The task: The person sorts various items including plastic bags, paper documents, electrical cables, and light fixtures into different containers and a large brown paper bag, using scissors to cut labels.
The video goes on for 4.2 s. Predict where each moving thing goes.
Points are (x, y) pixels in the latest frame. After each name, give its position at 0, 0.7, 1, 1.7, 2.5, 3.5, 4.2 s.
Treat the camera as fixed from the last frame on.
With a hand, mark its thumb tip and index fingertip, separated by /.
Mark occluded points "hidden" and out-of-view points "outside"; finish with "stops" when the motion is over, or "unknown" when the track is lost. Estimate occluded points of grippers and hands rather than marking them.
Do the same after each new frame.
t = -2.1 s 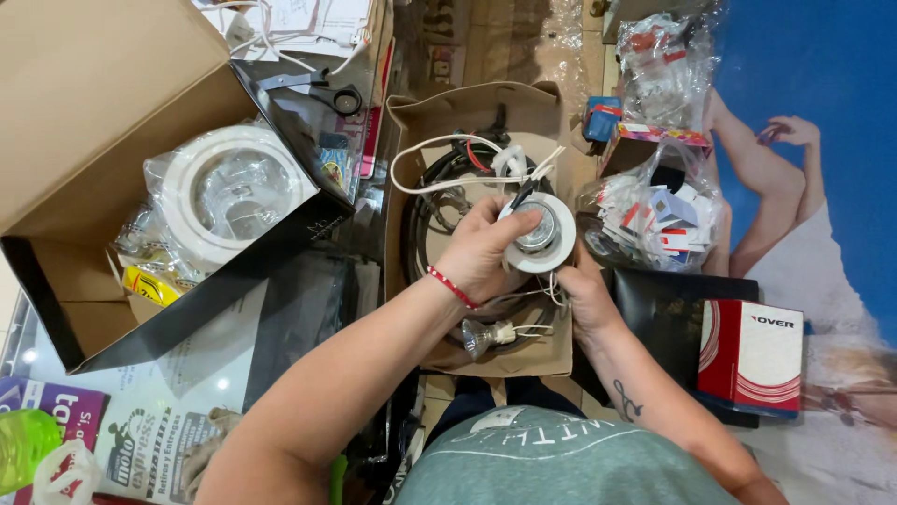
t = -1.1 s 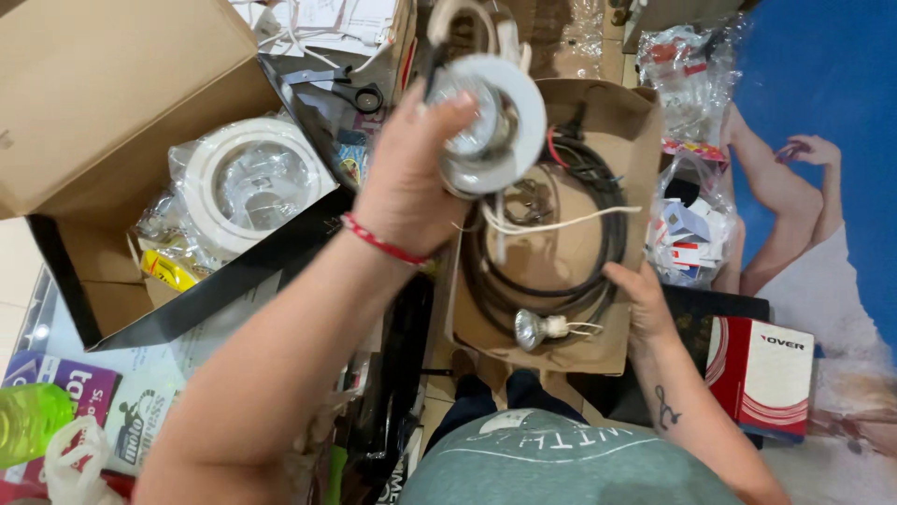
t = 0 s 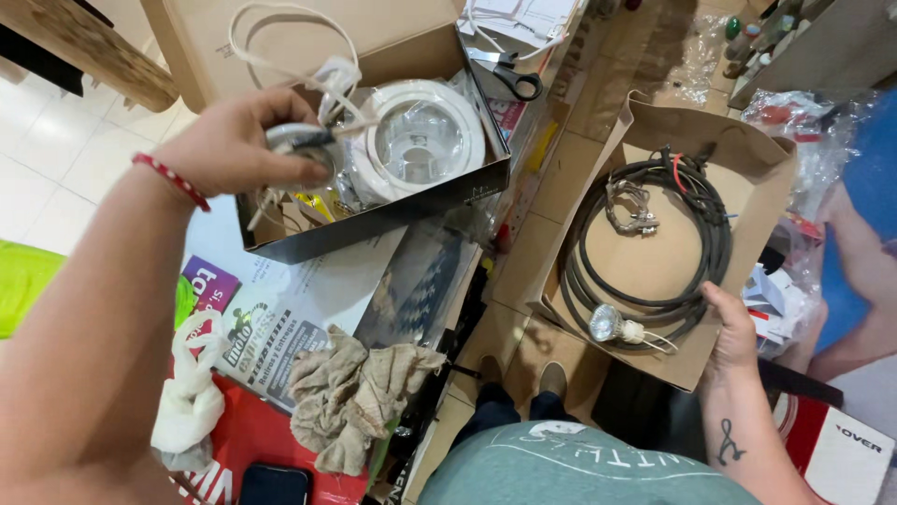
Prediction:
small white round light fixture with white cord: (299, 144) (310, 212) (311, 210) (317, 208) (318, 208) (438, 187) (438, 187)
shallow brown cardboard tray: (662, 241) (650, 244) (658, 244) (662, 236) (661, 239) (653, 224) (656, 234)
halogen bulb with ceramic socket: (614, 327) (614, 327) (614, 327) (614, 327) (614, 327) (614, 327) (600, 265)
left hand: (320, 178)/(314, 144) (351, 169)/(319, 137) (327, 122)/(309, 89) (336, 142)/(278, 165) (312, 138)/(300, 152) (506, 280)/(484, 282) (580, 295)/(582, 264)

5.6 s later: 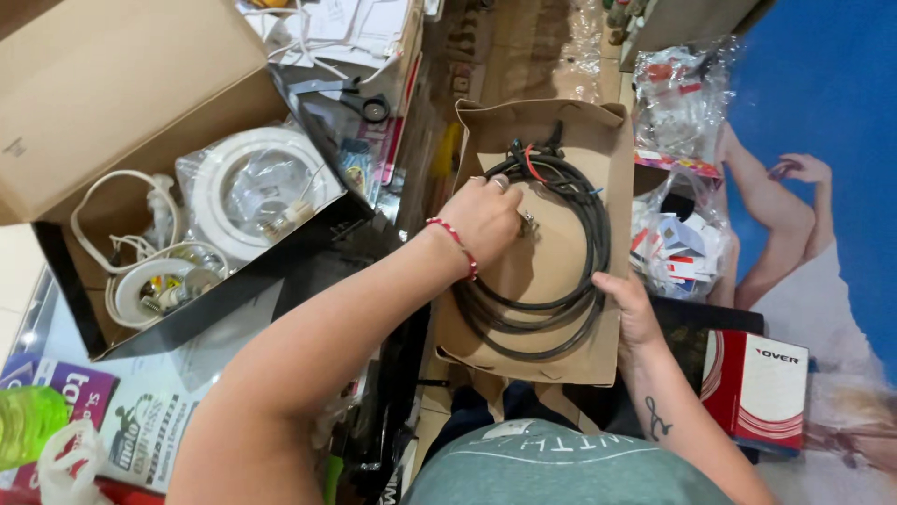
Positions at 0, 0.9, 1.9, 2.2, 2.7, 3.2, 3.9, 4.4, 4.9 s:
shallow brown cardboard tray: (540, 245) (535, 231) (539, 239) (535, 249) (541, 268) (549, 238) (582, 255) (545, 247) (542, 243)
bent metal wire clips: (516, 213) (252, 191) stops
small metal plug insert: (528, 226) (528, 226) (250, 183) (269, 185) (269, 185) (269, 185) hidden hidden hidden
coiled black cable with red wire: (533, 252) (533, 252) (533, 252) (533, 252) (534, 275) (553, 251) (444, 131) (124, 158) (176, 190)
left hand: (506, 220)/(504, 219) (378, 192)/(408, 169) (248, 181)/(236, 156) (423, 165)/(431, 166) (523, 195)/(529, 161) (541, 187)/(554, 171) (348, 81)/(350, 55) outside (80, 242)/(62, 243)
right hand: (591, 275)/(590, 248) (596, 266)/(590, 230) (598, 273)/(599, 240) (594, 286)/(588, 252) (596, 306)/(606, 259) (616, 269)/(617, 245) (634, 276)/(623, 267) (602, 260)/(588, 243) (598, 256)/(585, 239)

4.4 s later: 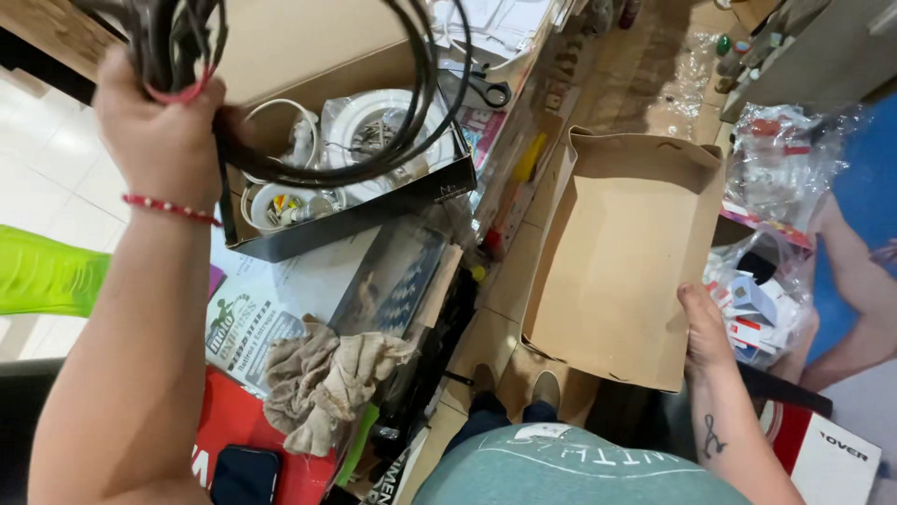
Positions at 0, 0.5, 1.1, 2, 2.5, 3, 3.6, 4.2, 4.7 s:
shallow brown cardboard tray: (624, 262) (622, 258) (617, 263) (556, 271) (546, 199) (541, 190) (553, 251) (584, 187) (631, 233)
coiled black cable with red wire: (322, 77) (324, 124) (345, 136) (355, 137) (360, 141) (378, 162) (371, 171) (366, 164) (366, 161)
left hand: (217, 65)/(172, 62) (240, 151)/(224, 150) (360, 130)/(293, 36) (343, 68)/(324, 54) (346, 66)/(329, 56) (367, 81)/(353, 105) (362, 128)/(327, 100) (344, 236)/(305, 143) (331, 240)/(320, 170)
right hand: (684, 286)/(670, 269) (681, 281)/(667, 265) (673, 287)/(662, 269) (695, 269)/(618, 200) (507, 243)/(432, 237) (479, 248)/(460, 244) (580, 226)/(527, 240) (539, 182)/(517, 182) (656, 215)/(612, 179)

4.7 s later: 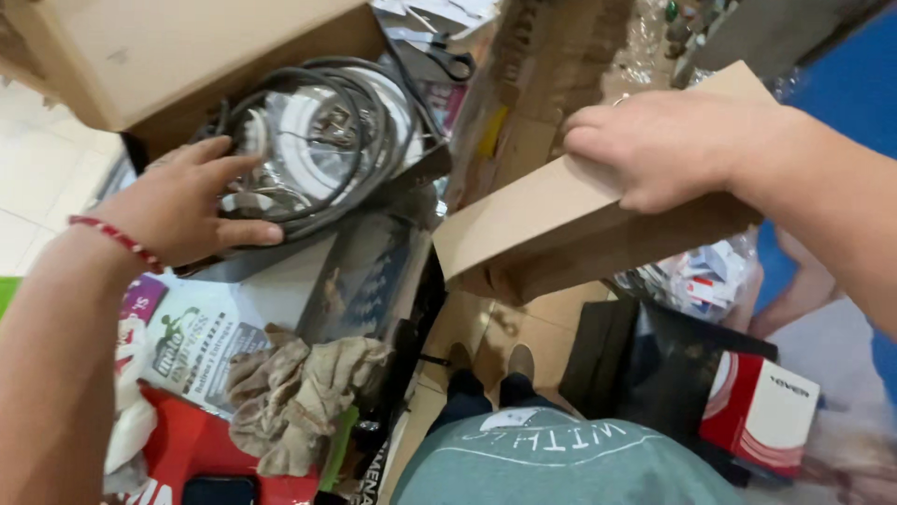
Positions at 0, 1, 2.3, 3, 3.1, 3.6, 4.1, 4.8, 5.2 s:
shallow brown cardboard tray: (603, 210) (629, 281) (659, 236) (600, 295) (590, 299) (578, 306) (596, 302) (621, 263) (620, 278)
coiled black cable with red wire: (315, 147) (291, 146) stops
left hand: (284, 239)/(263, 159) (307, 222)/(298, 219) (580, 180)/(577, 172) (637, 200)/(651, 182) (627, 193)/(644, 192) (651, 204)/(654, 205) (675, 194)/(672, 194) (638, 164)/(621, 172) (652, 214)/(640, 207)
right hand: (628, 191)/(581, 155) (671, 256)/(632, 217) (742, 275)/(735, 267) (669, 231)/(659, 220) (659, 239)/(659, 233) (675, 256)/(684, 261) (690, 254)/(699, 260) (705, 247)/(727, 274) (719, 260)/(735, 288)

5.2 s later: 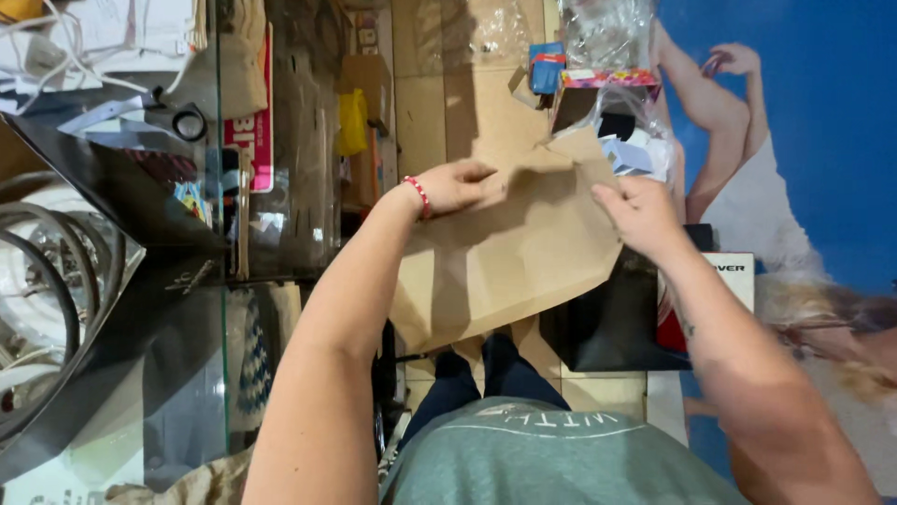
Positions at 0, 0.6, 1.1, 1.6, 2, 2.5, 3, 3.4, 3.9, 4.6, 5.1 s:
shallow brown cardboard tray: (505, 250) (521, 297) (521, 351) (521, 347) (519, 338) (516, 364) (511, 329) (520, 314) (528, 328) (535, 332) (492, 334)
left hand: (499, 179)/(495, 170) (526, 246)/(513, 232) (532, 276)/(503, 301) (512, 264)/(496, 290) (522, 250)/(503, 273) (511, 283)/(486, 307) (501, 233)/(478, 264) (524, 266)/(499, 268) (498, 252)/(494, 259) (497, 239)/(480, 255) (443, 194)/(430, 218)
right hand: (595, 190)/(620, 212) (524, 259)/(525, 202) (504, 308)/(517, 298) (500, 308)/(521, 304) (510, 286)/(532, 287) (511, 312)/(534, 314) (507, 298)/(512, 252) (538, 265)/(529, 258) (519, 249)/(531, 251) (495, 272)/(524, 262) (478, 318)/(504, 318)

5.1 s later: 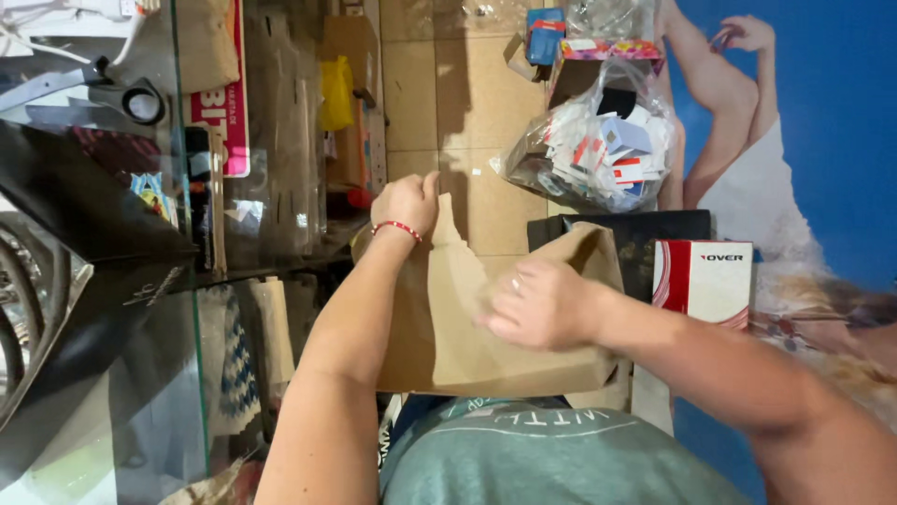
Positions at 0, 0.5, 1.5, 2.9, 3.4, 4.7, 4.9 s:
shallow brown cardboard tray: (491, 330) (509, 313) (499, 315) (599, 109) (687, 98) (674, 119) (640, 127)
left hand: (438, 176)/(423, 202) (478, 167)/(463, 191) (447, 150)/(428, 177) (480, 61)/(485, 61) (512, 61)/(504, 62) (569, 143)/(565, 150) (574, 139)/(574, 141)
right hand: (480, 319)/(507, 318) (541, 247)/(540, 247) (572, 284)/(578, 289) (746, 95)/(752, 108) (765, 70)/(766, 68) (694, 145)/(717, 142) (651, 142)/(652, 125)

